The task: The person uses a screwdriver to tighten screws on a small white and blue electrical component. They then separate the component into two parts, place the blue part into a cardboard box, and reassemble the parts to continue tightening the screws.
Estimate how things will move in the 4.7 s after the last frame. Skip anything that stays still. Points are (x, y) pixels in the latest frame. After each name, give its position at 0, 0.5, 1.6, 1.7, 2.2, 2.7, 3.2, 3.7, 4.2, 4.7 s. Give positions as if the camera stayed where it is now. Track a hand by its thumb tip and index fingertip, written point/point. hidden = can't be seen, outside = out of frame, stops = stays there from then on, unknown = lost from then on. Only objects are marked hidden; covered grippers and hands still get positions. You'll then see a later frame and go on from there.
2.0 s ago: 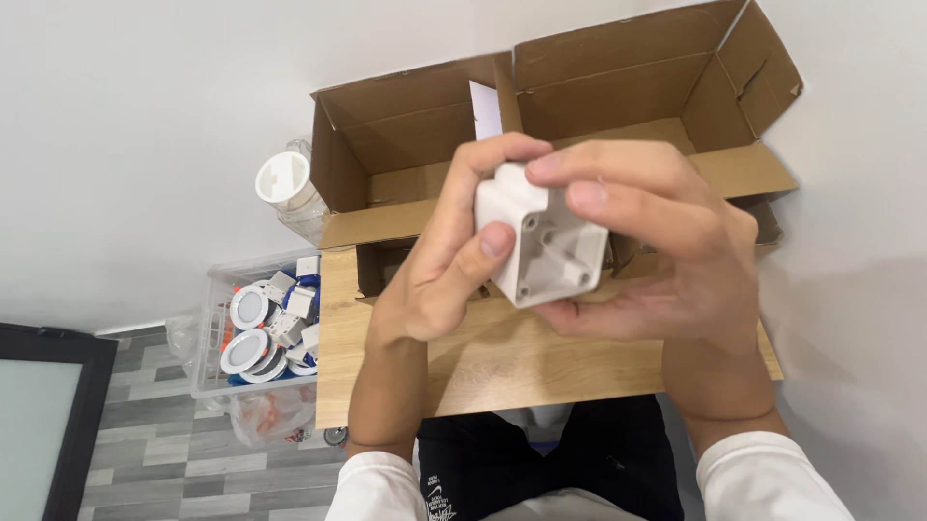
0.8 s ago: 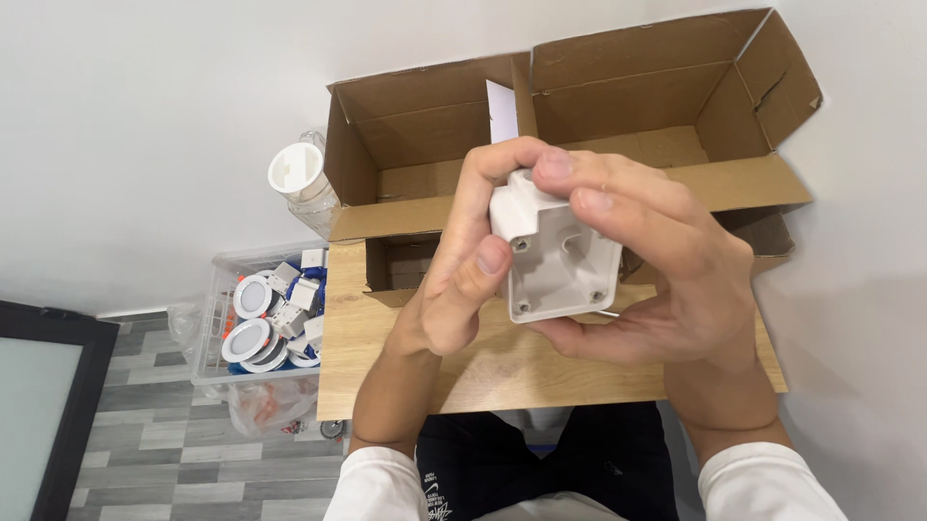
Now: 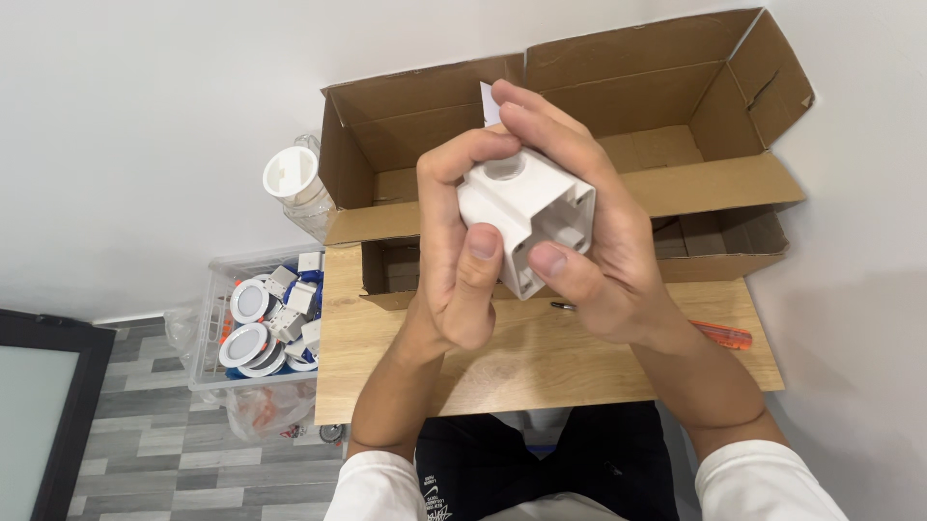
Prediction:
white hollow plastic housing: (526, 220) (529, 214) (539, 215) (533, 216) (510, 234) (509, 219) (529, 188) (537, 181) (523, 160) (535, 142)
left hand: (488, 233)/(503, 152) (497, 240)/(501, 151) (515, 243)/(520, 165) (508, 244)/(513, 166) (445, 219)/(490, 174) (463, 236)/(481, 170) (533, 235)/(533, 197) (456, 245)/(464, 118) (514, 216)/(495, 121) (524, 200)/(530, 164)
right hand: (539, 247)/(514, 114) (534, 240)/(509, 119) (543, 249)/(510, 141) (545, 248)/(500, 133) (566, 268)/(494, 136) (570, 252)/(499, 124) (555, 200)/(538, 79) (527, 269)/(573, 113) (563, 275)/(566, 89) (547, 155)/(545, 98)

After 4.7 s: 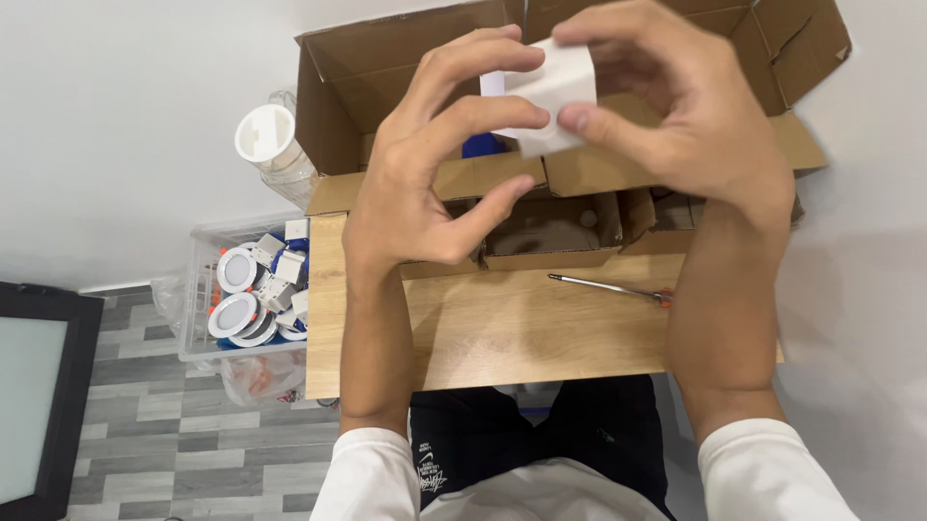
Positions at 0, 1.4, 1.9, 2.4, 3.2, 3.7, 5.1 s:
white hollow plastic housing: (547, 97) (536, 223) (536, 223) (536, 223) (536, 223) (536, 223) hidden
white and blue electrical socket: hidden (244, 308) (244, 308) (244, 308) (380, 265) (336, 306) (515, 397)
left hand: (532, 168)/(541, 125) (470, 174)/(490, 158) (591, 230)/(622, 211) unknown
right hand: (558, 114)/(558, 42) (576, 88)/(575, 84) unknown

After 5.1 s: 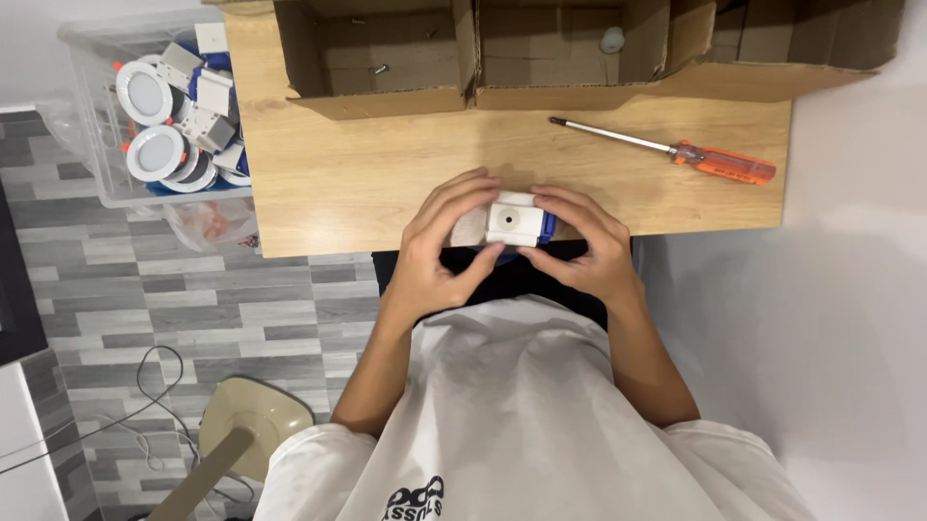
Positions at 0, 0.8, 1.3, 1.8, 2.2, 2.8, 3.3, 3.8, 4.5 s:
left hand: (510, 245)/(503, 194) (540, 250)/(525, 195) (515, 257)/(501, 221) (522, 256)/(510, 209) (519, 252)/(507, 205) (512, 264)/(501, 229) (515, 235)/(510, 202) (492, 264)/(498, 231) (510, 242)/(512, 203)

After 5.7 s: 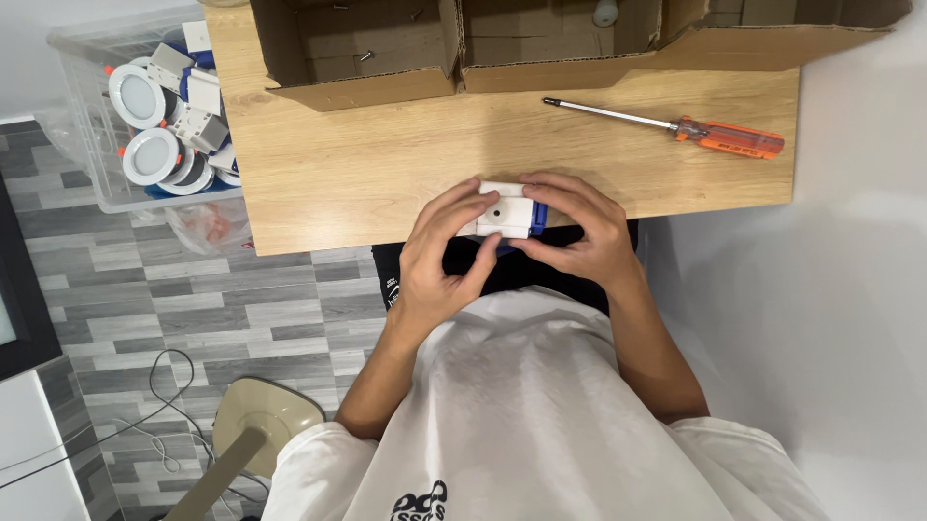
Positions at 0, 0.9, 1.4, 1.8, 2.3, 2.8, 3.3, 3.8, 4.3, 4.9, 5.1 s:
white and blue electrical socket: (510, 213) (511, 215) (509, 216) (512, 213) (516, 214) (502, 207) (468, 180) stops
small white threaded cap: (497, 213) (491, 212) (480, 168) (497, 34) outside stops
orange-handled screwdriver: (668, 126) (668, 126) (668, 126) (668, 126) (668, 126) (668, 126) (669, 148) (644, 191) (634, 193) (627, 202) (628, 199)
left hand: (501, 232)/(489, 203) (519, 222)/(507, 199) (522, 183)/(488, 166) (530, 60)/(486, 70) (564, 226)/(547, 189) (544, 231)/(531, 201) (509, 200)/(495, 171) stops
right hand: (509, 235)/(524, 189) (509, 235)/(524, 188) (510, 236)/(525, 188) (510, 238)/(527, 190) (547, 242)/(566, 182) (682, 152)/(715, 120) (717, 172)/(744, 160) (723, 192)/(730, 184) (705, 192)/(712, 183) (693, 187)/(677, 206) (684, 199)/(682, 191)

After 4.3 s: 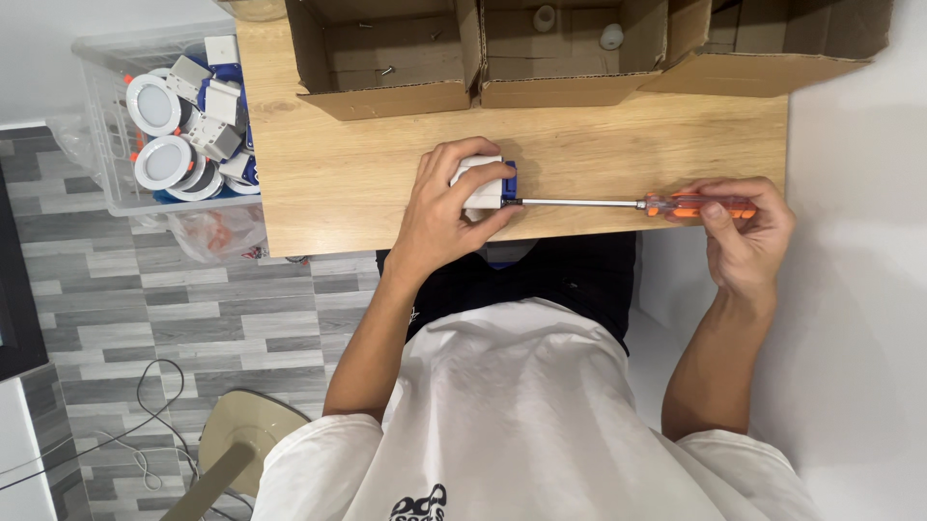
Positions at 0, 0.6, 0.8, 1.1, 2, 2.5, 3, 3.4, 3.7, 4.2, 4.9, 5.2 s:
right hand: (707, 203)/(713, 194) (696, 198)/(680, 216) (687, 210)/(684, 202) (684, 220)/(693, 200) (694, 216)/(704, 190) (696, 188)/(676, 198) (679, 221)/(695, 209) (699, 190)/(678, 206) (686, 214)/(693, 204) (702, 189)/(680, 196) (679, 228)/(706, 205) (690, 201)/(680, 201)

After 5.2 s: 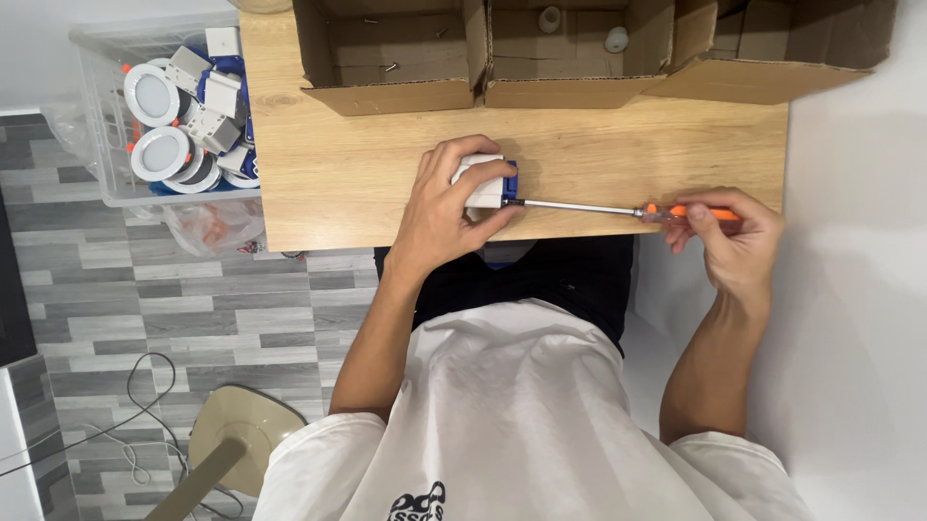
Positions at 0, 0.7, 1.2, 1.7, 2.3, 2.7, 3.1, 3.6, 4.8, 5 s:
orange-handled screwdriver: (636, 213) (636, 215) (641, 212) (638, 214) (644, 209) (642, 214) (645, 209) (654, 214) (664, 223) (664, 220)
left hand: (524, 205)/(510, 169) (501, 210)/(509, 171) (501, 208)/(509, 170) (501, 206)/(508, 169) (502, 207)/(508, 171) (504, 206)/(507, 171) (507, 205)/(508, 171) (516, 199)/(509, 171) (396, 38)/(380, 48) (459, 119)/(438, 119)
right hand: (692, 205)/(682, 204) (708, 190)/(677, 208) (695, 217)/(704, 210) (704, 202)/(685, 205) (692, 228)/(714, 204) (707, 202)/(702, 194) (702, 217)/(714, 196) (721, 203)/(712, 209) (736, 219)/(720, 227) (740, 223)/(722, 224)

